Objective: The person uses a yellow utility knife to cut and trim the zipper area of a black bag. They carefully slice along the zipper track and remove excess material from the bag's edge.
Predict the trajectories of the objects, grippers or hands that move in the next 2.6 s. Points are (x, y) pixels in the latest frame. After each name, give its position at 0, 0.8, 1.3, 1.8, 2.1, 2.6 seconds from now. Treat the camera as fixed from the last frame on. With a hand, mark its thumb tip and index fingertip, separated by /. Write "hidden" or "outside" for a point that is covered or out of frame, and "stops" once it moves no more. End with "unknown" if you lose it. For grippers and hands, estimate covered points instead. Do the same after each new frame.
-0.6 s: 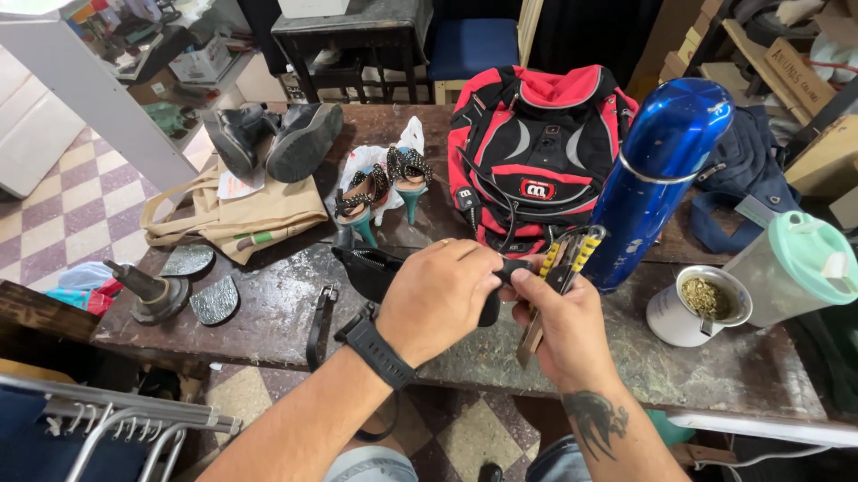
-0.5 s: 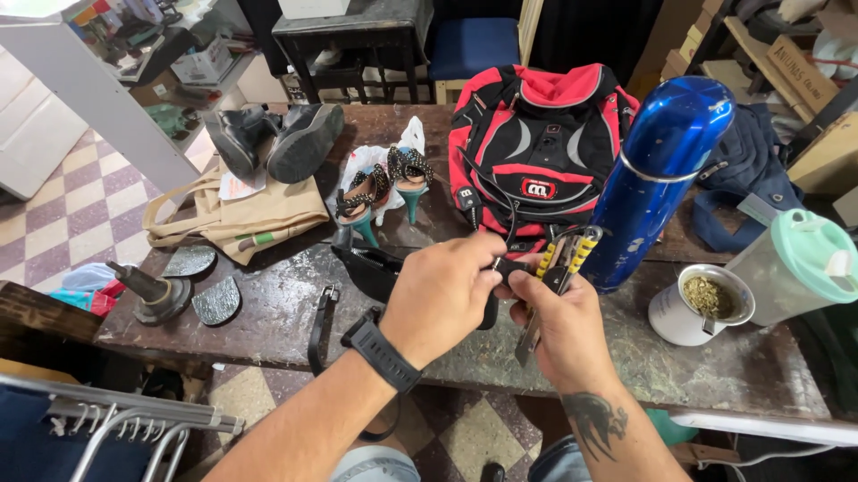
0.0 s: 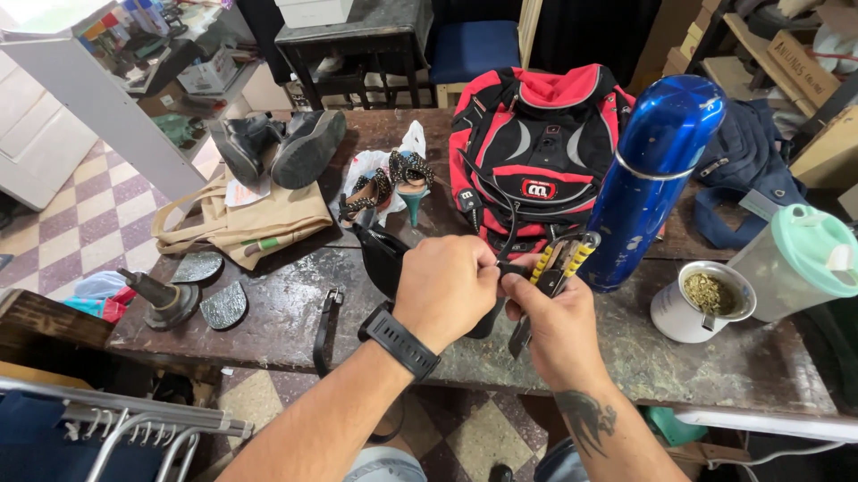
yellow and black utility knife: (550, 281) (548, 288) (501, 263) (499, 269) (503, 269) (494, 275)
small black bag with strap: (399, 274) (463, 306) (455, 308) (452, 314) stops
left hand: (491, 268)/(493, 272) (466, 278)/(482, 275) (448, 265)/(467, 261) (446, 272)/(457, 266) (448, 272)/(464, 265) (451, 274)/(466, 264)
right hand: (505, 279)/(511, 266) (507, 279)/(506, 263) (461, 283)/(465, 250) (461, 291)/(466, 259) (465, 286)/(472, 252) (463, 281)/(465, 262)

